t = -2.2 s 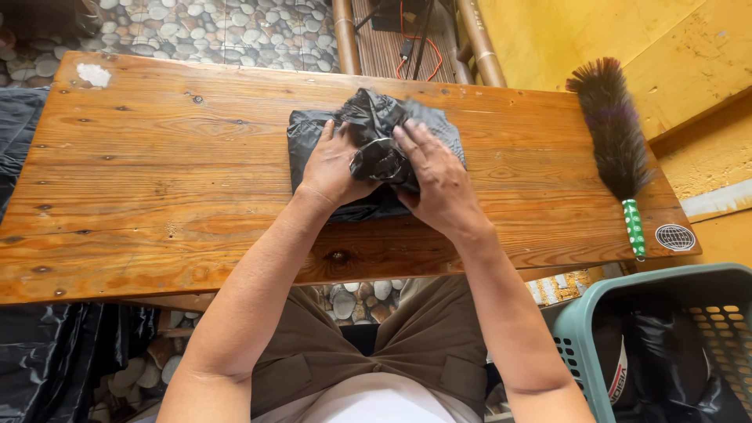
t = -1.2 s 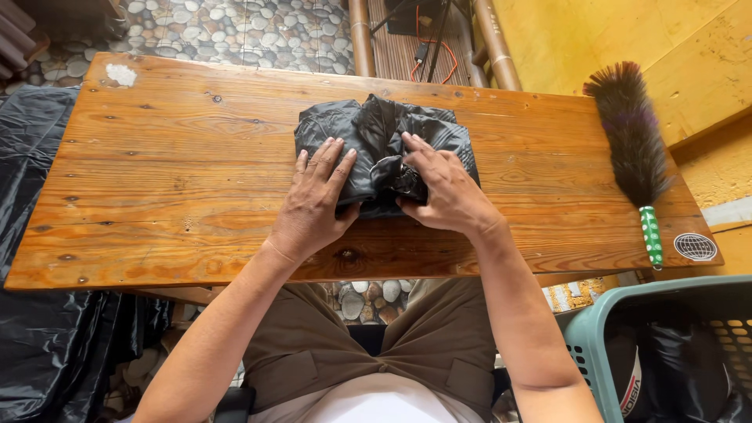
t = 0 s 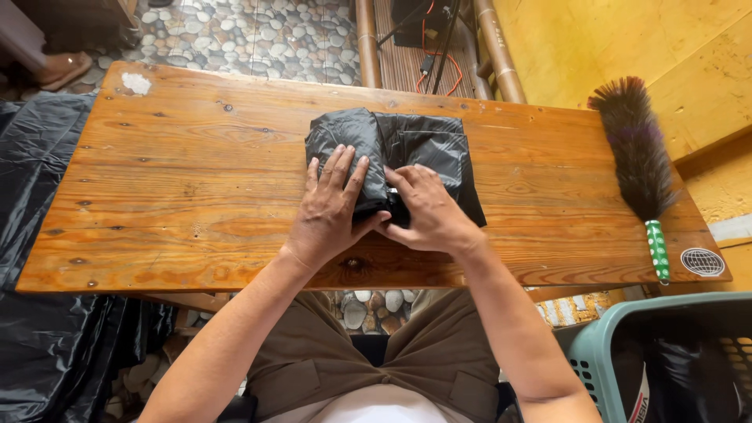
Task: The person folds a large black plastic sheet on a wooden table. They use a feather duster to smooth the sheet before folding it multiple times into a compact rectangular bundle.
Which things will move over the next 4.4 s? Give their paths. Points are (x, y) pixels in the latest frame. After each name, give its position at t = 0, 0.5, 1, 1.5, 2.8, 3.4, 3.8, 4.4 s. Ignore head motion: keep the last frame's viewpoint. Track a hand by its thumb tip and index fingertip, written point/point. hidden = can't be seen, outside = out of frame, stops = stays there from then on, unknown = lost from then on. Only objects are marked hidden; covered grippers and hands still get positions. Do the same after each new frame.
folded black plastic sheet: (392, 165) (389, 166) (392, 167) (396, 166) (393, 169) (398, 162) (385, 150) (358, 152)
left hand: (390, 213)/(367, 156) (391, 210)/(366, 162) (396, 221)/(376, 180) (392, 217)/(376, 182) (382, 197)/(376, 179) (381, 202)/(396, 179) (382, 204)/(373, 190) (341, 154)/(349, 165)
right hand: (384, 220)/(384, 166) (389, 173)/(382, 152) (390, 168)/(383, 136) (372, 180)/(365, 154) (450, 160)/(473, 141) (473, 182)/(475, 183) (386, 188)/(437, 151) (377, 209)/(381, 157)

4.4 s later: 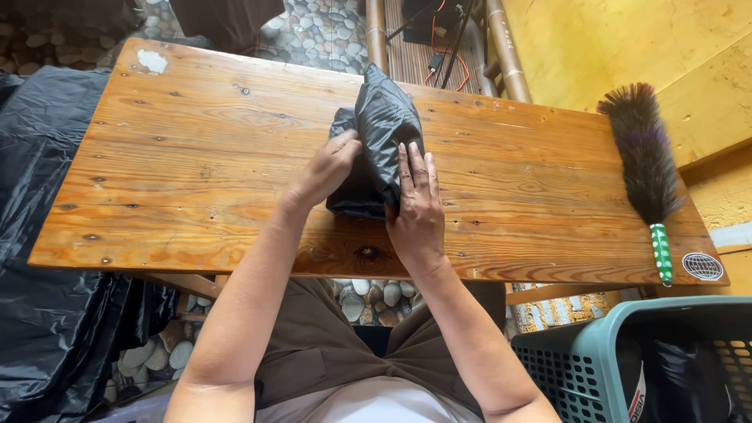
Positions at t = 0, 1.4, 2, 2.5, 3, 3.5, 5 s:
folded black plastic sheet: (376, 143) (377, 131) (410, 135) (408, 140) (414, 157) (436, 174) (457, 171)
left hand: (358, 145)/(365, 156) (366, 108)/(336, 121) (383, 125)/(375, 129) (384, 121)/(363, 121) (407, 142)/(380, 141) (425, 169)/(397, 159) (375, 154)/(368, 157)
right hand: (391, 201)/(400, 149) (395, 212)/(426, 158) (402, 207)/(438, 180) (457, 210)/(455, 182) (448, 223)/(461, 175) (436, 223)/(451, 188) (495, 183)/(497, 168)

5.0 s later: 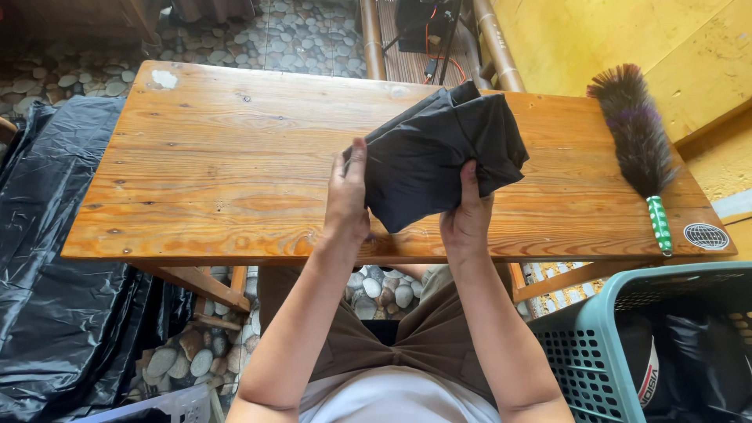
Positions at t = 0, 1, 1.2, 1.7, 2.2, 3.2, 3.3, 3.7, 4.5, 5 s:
folded black plastic sheet: (435, 153) (405, 184) (409, 189) (414, 188) (409, 194) (419, 174) (418, 174) (417, 176) (414, 198) (409, 198)
left hand: (356, 141)/(355, 149) (356, 160)/(361, 166) (366, 161)/(366, 173) (361, 149)/(372, 163) (363, 140)/(379, 155) (390, 208)/(370, 160) (390, 202)/(373, 171) (384, 187)/(371, 153) (406, 187)/(382, 154) (385, 165)/(388, 160)
right hand: (470, 160)/(472, 148) (451, 175)/(457, 121) (459, 148)/(452, 151) (368, 194)/(387, 129) (376, 197)/(402, 160) (438, 158)/(452, 142) (437, 159)/(451, 142) (425, 158)/(444, 143) (398, 180)/(413, 159) (412, 151)/(412, 167)

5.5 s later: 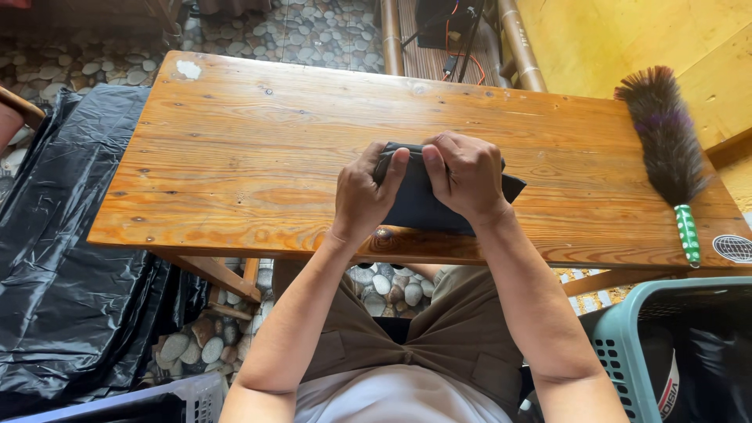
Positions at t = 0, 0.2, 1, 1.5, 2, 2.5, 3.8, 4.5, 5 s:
folded black plastic sheet: (430, 188) (427, 181) (425, 190) (429, 183) (436, 179) (431, 178) (419, 175) (422, 167) (395, 134)
left hand: (401, 148)/(397, 164) (391, 146)/(388, 162) (394, 153)/(388, 176) (389, 138)/(387, 166) (380, 133)/(379, 131) (413, 178)/(382, 147) (399, 161)/(389, 148) (388, 136)/(378, 132) (357, 108)/(353, 107)
right hand: (425, 147)/(428, 157) (429, 150)/(439, 139) (432, 154)/(452, 162) (411, 141)/(410, 103) (396, 121)/(411, 146) (385, 125)/(386, 141) (427, 121)/(446, 95) (475, 126)/(474, 142) (657, 205)/(693, 195)

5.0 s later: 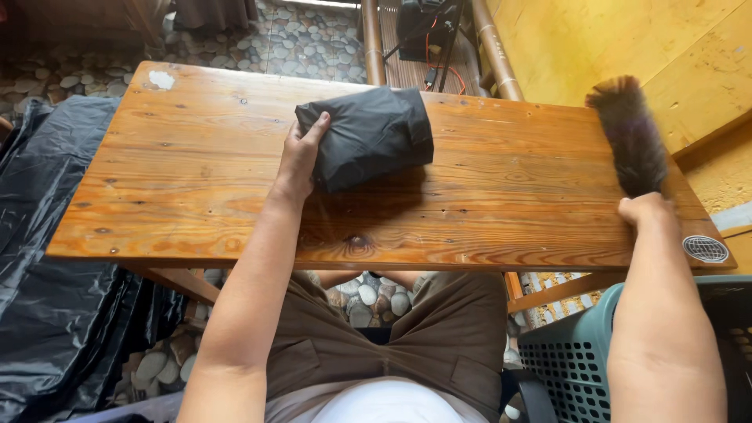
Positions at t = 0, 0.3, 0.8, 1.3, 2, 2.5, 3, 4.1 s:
folded black plastic sheet: (368, 137) (361, 127) (328, 108) (326, 82) (351, 105) (369, 123) (382, 147) (380, 160)
feather duster with green handle: (636, 153) (598, 133) (408, 128) (421, 154) (557, 116) (620, 145) (608, 151) (608, 151)
left hand: (327, 112)/(325, 111) (321, 107)/(318, 109) (286, 96)/(287, 108) (272, 81)/(296, 90) (295, 95)/(302, 98) (318, 107)/(324, 101) (349, 124)/(341, 111) (349, 116)/(350, 130)
right hand: (628, 206)/(661, 196) (571, 171)/(576, 176) (441, 190)/(433, 156) (441, 200)/(431, 206) (550, 166)/(560, 158) (614, 202)/(642, 192) (433, 110)/(450, 97) (415, 127)/(458, 90)

